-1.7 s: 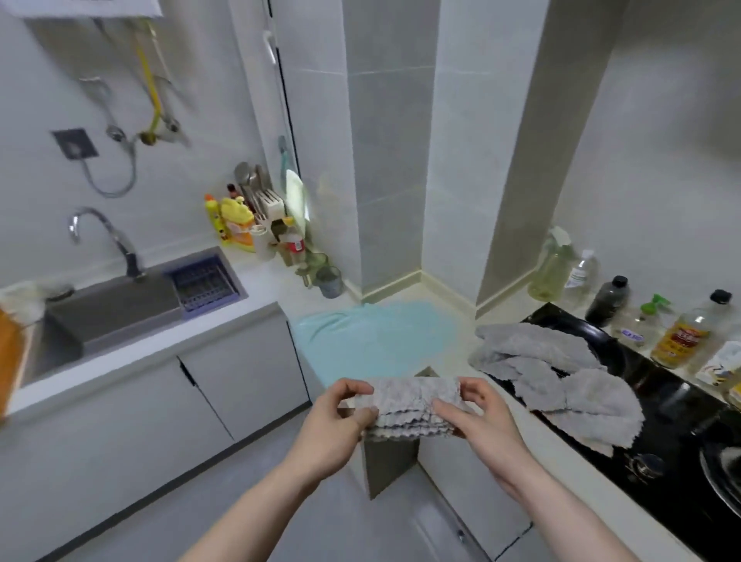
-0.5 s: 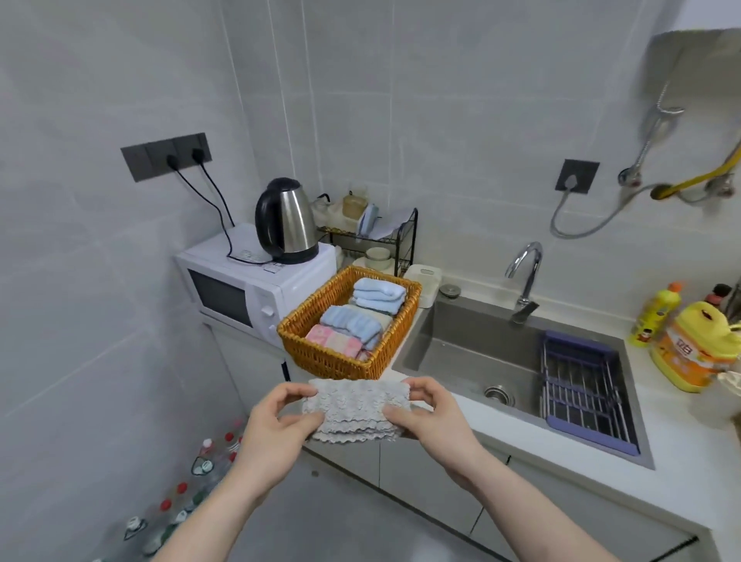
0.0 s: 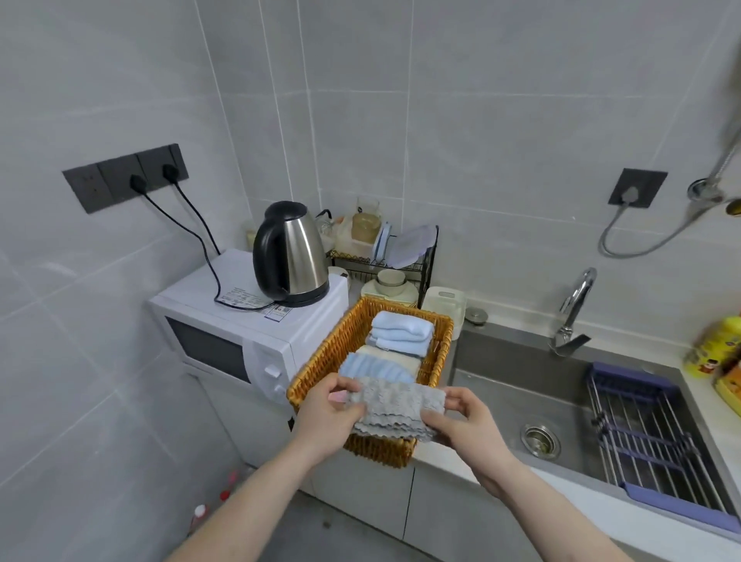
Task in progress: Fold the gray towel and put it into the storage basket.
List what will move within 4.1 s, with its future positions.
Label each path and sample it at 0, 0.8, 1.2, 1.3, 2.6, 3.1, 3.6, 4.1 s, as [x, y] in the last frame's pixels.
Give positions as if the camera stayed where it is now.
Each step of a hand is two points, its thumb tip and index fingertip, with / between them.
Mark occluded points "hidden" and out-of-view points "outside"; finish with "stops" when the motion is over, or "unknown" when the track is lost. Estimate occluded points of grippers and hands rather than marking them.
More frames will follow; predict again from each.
gray towel: [396, 409] [389, 333] [393, 344] [392, 343] [389, 343] [386, 344] [378, 330] [378, 321]
left hand: [365, 408]/[361, 392] [367, 332]/[371, 324] [371, 344]/[375, 339] [373, 344]/[376, 340] [382, 372]/[379, 352] [380, 369]/[379, 351] [368, 352]/[373, 331] [378, 330]/[393, 310]
right hand: [423, 415]/[433, 399] [404, 344]/[413, 336] [406, 354]/[416, 348] [407, 353]/[417, 348] [387, 377]/[398, 353] [386, 379]/[398, 359] [377, 365]/[398, 343] [394, 359]/[422, 334]

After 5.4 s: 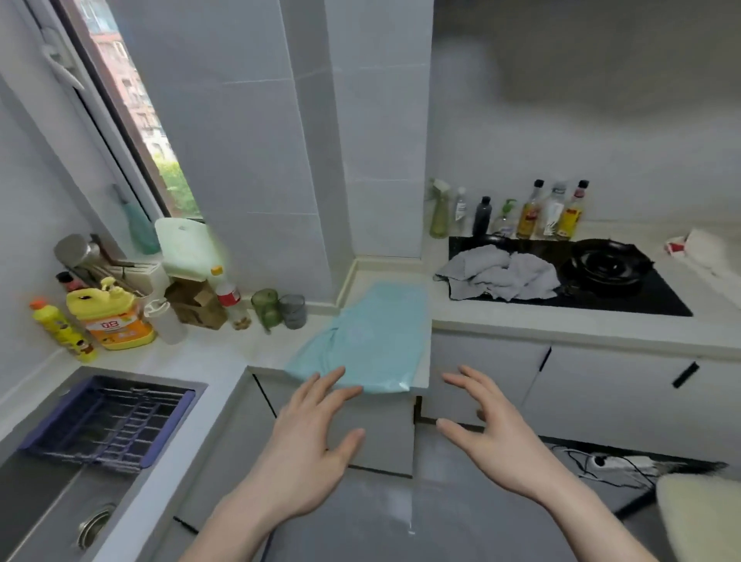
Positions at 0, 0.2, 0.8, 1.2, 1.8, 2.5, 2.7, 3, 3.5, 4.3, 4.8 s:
gray towel: [470, 263] [470, 263] [470, 263] [470, 263] [470, 263] [481, 258] [483, 258] [486, 254] [522, 209] [574, 242] [586, 258]
left hand: [362, 428]/[363, 385] [415, 364]/[419, 334] [500, 295]/[505, 282] [555, 267]/[557, 254] [527, 259]/[523, 252] [493, 273]/[489, 274] [493, 264]/[490, 267] [489, 254]/[494, 253] [541, 166]/[549, 163] [562, 206]/[570, 192] [574, 221]/[587, 205]
right hand: [441, 420]/[442, 374] [486, 389]/[491, 353] [562, 323]/[572, 297] [619, 281]/[623, 260] [614, 259]/[614, 242] [606, 261]/[605, 248] [604, 259]/[604, 247] [597, 256]/[595, 244] [587, 218]/[588, 204] [600, 226]/[611, 227] [606, 230]/[611, 217]

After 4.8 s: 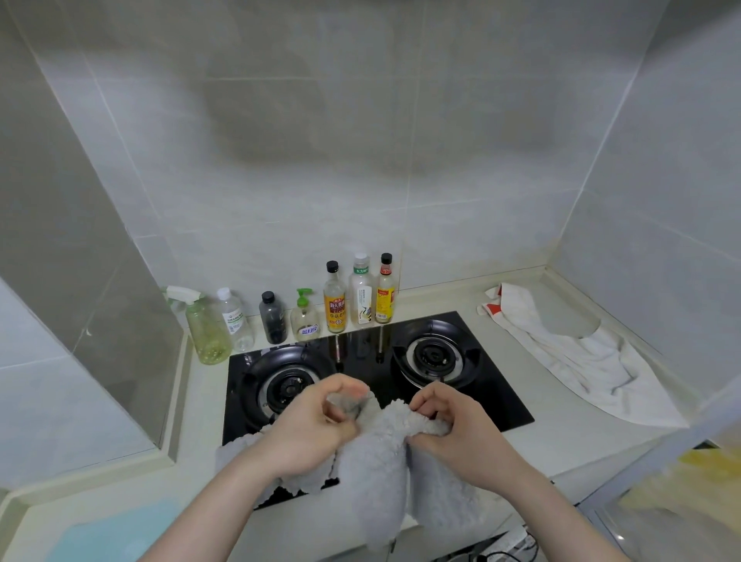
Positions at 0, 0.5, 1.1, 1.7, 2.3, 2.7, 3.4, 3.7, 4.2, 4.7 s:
gray towel: [396, 466] [425, 457] [456, 411] [484, 341] [512, 442] [502, 452] [493, 451] stops
left hand: [356, 426]/[371, 389] [407, 422]/[390, 424] [420, 370]/[412, 372] [460, 323]/[459, 323] [491, 473]/[482, 479] [465, 483]/[469, 486] [440, 438]/[443, 434] [437, 437]/[438, 427] [467, 465]/[464, 434] [483, 480]/[480, 435]
right hand: [411, 442]/[413, 413] [445, 431]/[440, 403] [524, 395]/[527, 401] [556, 319]/[558, 318] [583, 445]/[584, 445] [565, 451]/[561, 449] [533, 417]/[528, 409] [522, 415]/[519, 414] [528, 427]/[534, 414] [527, 434]/[532, 435]

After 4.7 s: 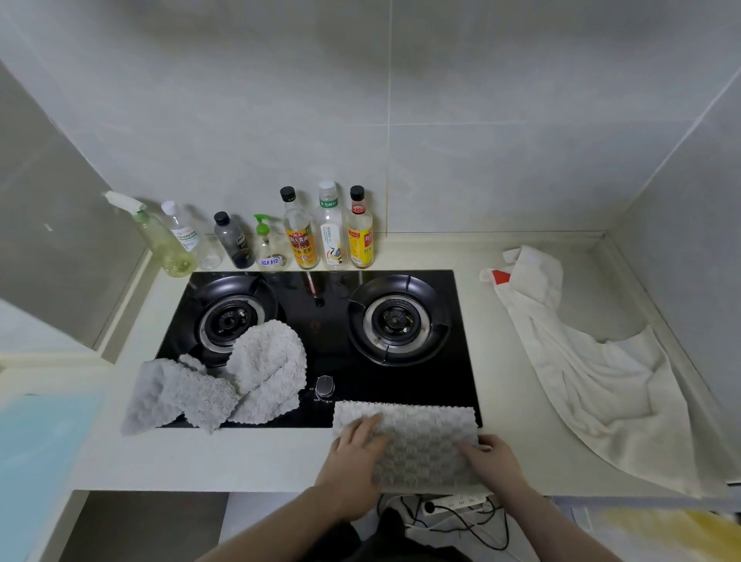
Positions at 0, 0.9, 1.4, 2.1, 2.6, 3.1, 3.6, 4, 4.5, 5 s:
gray towel: [411, 444] [442, 427] [411, 436] [409, 434] [408, 438] [411, 439] [408, 443] [401, 419] [396, 416] [398, 425]
left hand: [370, 480]/[392, 429] [384, 459]/[399, 422] [369, 469]/[381, 449] [368, 453]/[372, 429] [383, 489]/[401, 461] [381, 442]/[384, 420] [386, 433]/[372, 396] [377, 416]/[377, 407] [376, 418]/[383, 405] [372, 437]/[379, 422]
right hand: [457, 442]/[467, 442] [493, 399]/[495, 404] [420, 426]/[419, 413] [425, 452]/[420, 439] [426, 475]/[415, 462] [431, 421]/[432, 406] [418, 423]/[412, 416] [422, 404]/[418, 391] [423, 408]/[419, 403] [434, 428]/[412, 417]

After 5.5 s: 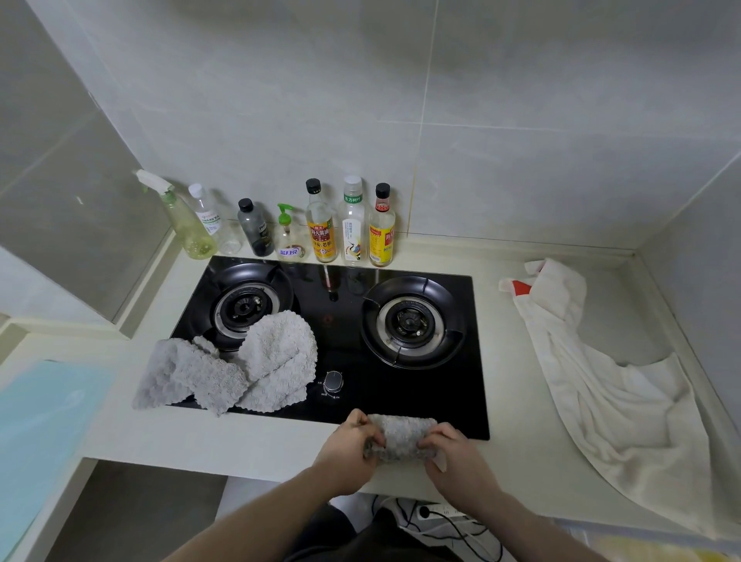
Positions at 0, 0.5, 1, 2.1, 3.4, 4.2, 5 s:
gray towel: [402, 437] [398, 436] [400, 447] outside hidden hidden hidden
left hand: [376, 456]/[384, 448] [376, 438]/[364, 408] [375, 459]/[373, 433] outside unknown
right hand: [425, 462]/[418, 451] [423, 449]/[426, 416] [419, 456]/[422, 440] outside/[140, 535] unknown

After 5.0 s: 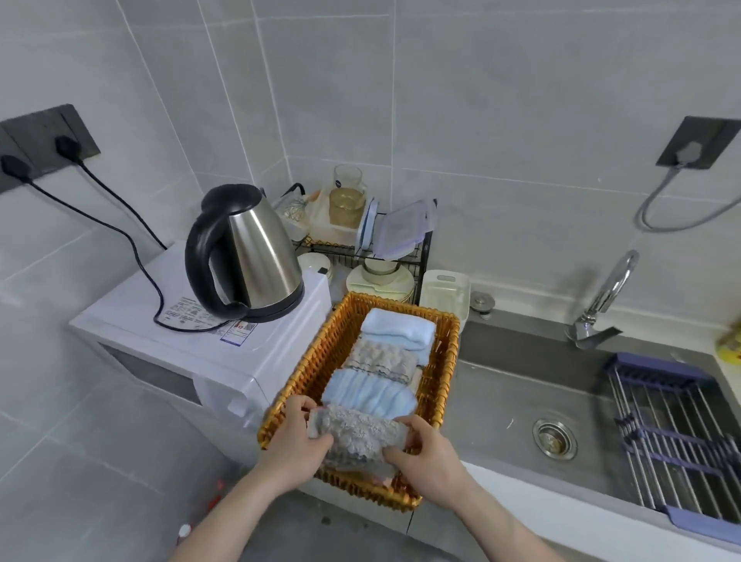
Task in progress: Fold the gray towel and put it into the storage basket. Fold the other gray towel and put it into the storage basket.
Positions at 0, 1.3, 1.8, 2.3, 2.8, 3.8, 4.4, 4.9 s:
gray towel: [358, 437] [346, 441] [345, 438] [343, 440] [345, 440] [344, 441] [344, 441] hidden
left hand: [330, 430]/[320, 403] [326, 445]/[345, 427] [324, 438]/[346, 416] [318, 462]/[340, 446] [312, 478]/[342, 450] [335, 426]/[352, 414] outside unknown
right hand: [386, 449]/[392, 422] [365, 459]/[369, 439] [357, 455]/[365, 430] [349, 463]/[356, 448] [344, 464]/[356, 458] [373, 463]/[379, 452] outside unknown

